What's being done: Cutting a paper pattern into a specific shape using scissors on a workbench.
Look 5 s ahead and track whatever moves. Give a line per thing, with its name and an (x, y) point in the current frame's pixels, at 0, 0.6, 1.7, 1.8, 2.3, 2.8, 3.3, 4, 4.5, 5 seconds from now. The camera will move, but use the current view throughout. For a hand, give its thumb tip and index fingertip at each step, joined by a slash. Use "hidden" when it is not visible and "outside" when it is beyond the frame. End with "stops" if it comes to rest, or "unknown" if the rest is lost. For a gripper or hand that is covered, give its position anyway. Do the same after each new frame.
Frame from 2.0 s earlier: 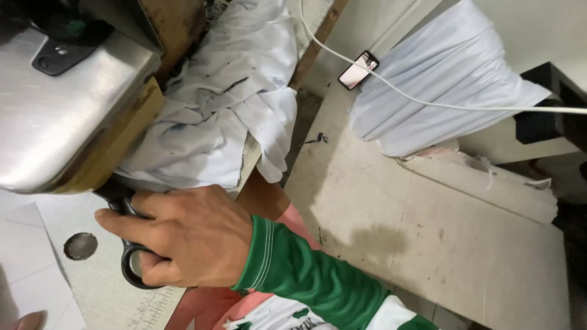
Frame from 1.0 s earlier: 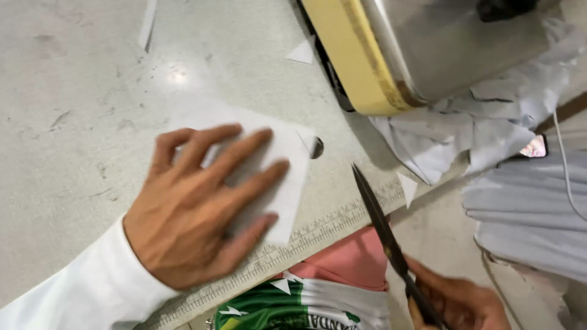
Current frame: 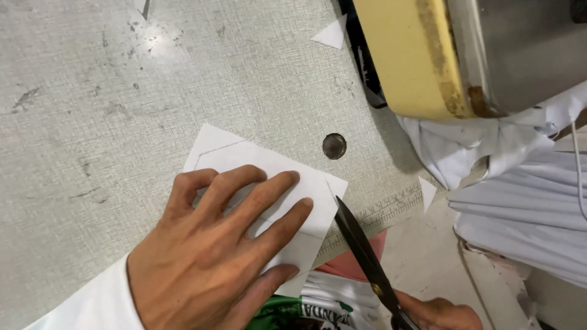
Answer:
black scissors: (370, 274) (375, 273) (374, 270) (376, 270) (371, 268) (364, 266) (363, 270) (369, 270) (358, 268) (361, 269)
white paper pattern: (260, 206) (262, 209) (260, 207) (260, 207) (260, 204) (255, 208) (250, 212) (265, 212) (246, 216) (248, 217)

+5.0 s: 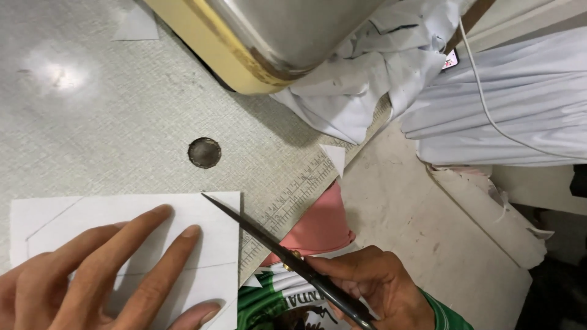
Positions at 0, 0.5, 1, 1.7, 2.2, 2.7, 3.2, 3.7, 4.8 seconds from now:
black scissors: (293, 260) (310, 261) (307, 256) (311, 254) (311, 256) (314, 257) (334, 230) (337, 252) (314, 263)
white paper pattern: (127, 270) (142, 265) (145, 264) (146, 262) (149, 259) (149, 258) (106, 252) (94, 262) (161, 285)
left hand: (217, 295)/(195, 228) (217, 309)/(194, 234) (213, 305)/(193, 238) (216, 304)/(194, 236) (218, 300)/(194, 238) (220, 299)/(194, 237) (170, 307)/(187, 255) (146, 303)/(104, 237) outside/(166, 270)
right hand: (357, 324)/(312, 255) (356, 309)/(327, 252) outside/(324, 254) (349, 315)/(325, 252) (361, 324)/(334, 250) (356, 311)/(333, 252) (361, 306)/(349, 234) (374, 291)/(351, 251) (362, 315)/(333, 257)

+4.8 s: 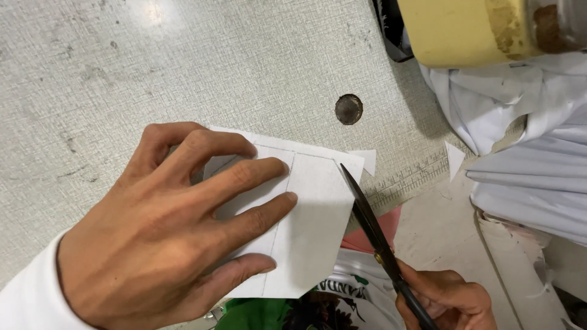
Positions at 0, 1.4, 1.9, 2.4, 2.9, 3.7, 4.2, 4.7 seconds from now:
black scissors: (385, 255) (393, 260) (393, 263) (391, 255) (388, 254) (398, 248) (404, 239) (410, 266)
white paper pattern: (278, 215) (282, 212) (282, 215) (282, 217) (279, 218) (244, 193) (223, 170) (245, 186)
left hand: (274, 267)/(289, 204) (276, 270)/(289, 207) (279, 267)/(289, 206) (276, 270)/(287, 211) (267, 269)/(289, 211) (238, 242)/(260, 191) (260, 237)/(242, 152) (239, 249)/(262, 177)
right hand: (433, 322)/(402, 257) (422, 329)/(409, 267) outside/(411, 272) (439, 316)/(414, 257) (443, 321)/(415, 265) (431, 319)/(415, 252) (447, 303)/(420, 252) (447, 329)/(423, 269)

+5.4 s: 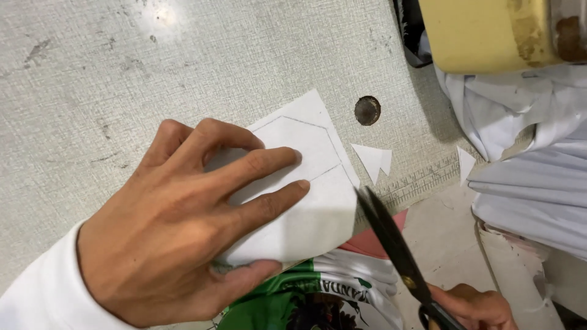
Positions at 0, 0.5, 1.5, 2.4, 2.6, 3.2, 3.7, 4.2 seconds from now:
black scissors: (411, 278) (399, 270) (392, 263) (397, 269) (400, 271) (403, 273) (402, 277) (396, 261)
white paper pattern: (280, 188) (287, 189) (292, 188) (295, 189) stops
left hand: (275, 272)/(301, 189) (278, 274)/(301, 199) (277, 272)/(304, 198) stops
right hand: (472, 328)/(429, 284) outside/(415, 272) outside/(413, 265) outside/(416, 280) outside/(420, 282) outside/(420, 283) outside/(420, 288) outside/(418, 270)

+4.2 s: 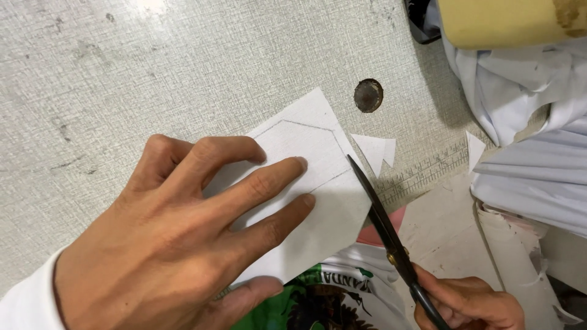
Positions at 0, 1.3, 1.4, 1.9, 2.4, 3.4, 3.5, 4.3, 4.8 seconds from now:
black scissors: (398, 254) (396, 250) (395, 250) (390, 244) (391, 242) (383, 234) (383, 235) (377, 228) (404, 209)
white paper pattern: (293, 192) (294, 199) (294, 199) (294, 199) (297, 203) (299, 209) (298, 208) (295, 215) (252, 197)
left hand: (276, 283)/(301, 203) (279, 288)/(304, 206) (279, 288)/(304, 205) (278, 290)/(304, 207) (274, 293)/(304, 211) (271, 300)/(308, 218) (271, 299)/(306, 219) (273, 307)/(306, 230) (248, 243)/(285, 218)
right hand: outside/(421, 262) (431, 319)/(416, 258) (430, 320)/(415, 259) (445, 314)/(417, 255) (438, 321)/(418, 252) (410, 316)/(397, 240) outside/(399, 242) (393, 317)/(385, 231) (418, 294)/(426, 218)

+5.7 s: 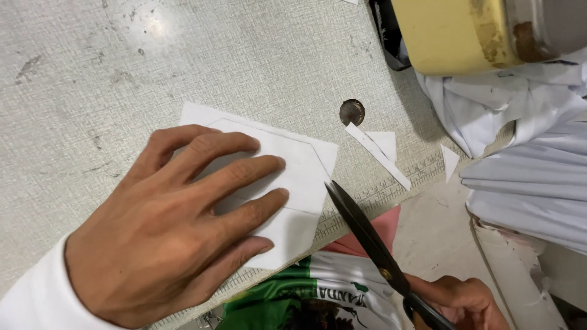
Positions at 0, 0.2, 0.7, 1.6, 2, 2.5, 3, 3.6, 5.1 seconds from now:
black scissors: (391, 270) (409, 264) (395, 256) (380, 246) (379, 244) (380, 244) (383, 248) (387, 250) (415, 222)
white paper pattern: (255, 183) (257, 183) (268, 190) (271, 187) (271, 188) (272, 187) (273, 187) (272, 187) (249, 181)
triangular paper scrap: (386, 141) (386, 141) (386, 141) (386, 141) (386, 141) (386, 141) (386, 141) (386, 141) (420, 131)
narrow paper strip: (379, 157) (379, 157) (379, 157) (379, 157) (379, 157) (379, 157) (379, 157) (379, 157) (410, 123)
left hand: (267, 240)/(278, 201) (269, 243)/(279, 202) (273, 250)/(286, 209) (280, 249)/(287, 206) (280, 250)/(287, 207) (280, 246)/(285, 207) (280, 243)/(285, 207) (280, 250)/(285, 209) (269, 221)/(265, 195)
right hand: outside/(400, 272) (466, 326)/(420, 265) (457, 324)/(401, 256) (420, 316)/(392, 249) (418, 314)/(393, 249) (410, 315)/(398, 247) (417, 329)/(400, 251) (419, 319)/(406, 257) (431, 300)/(432, 228)

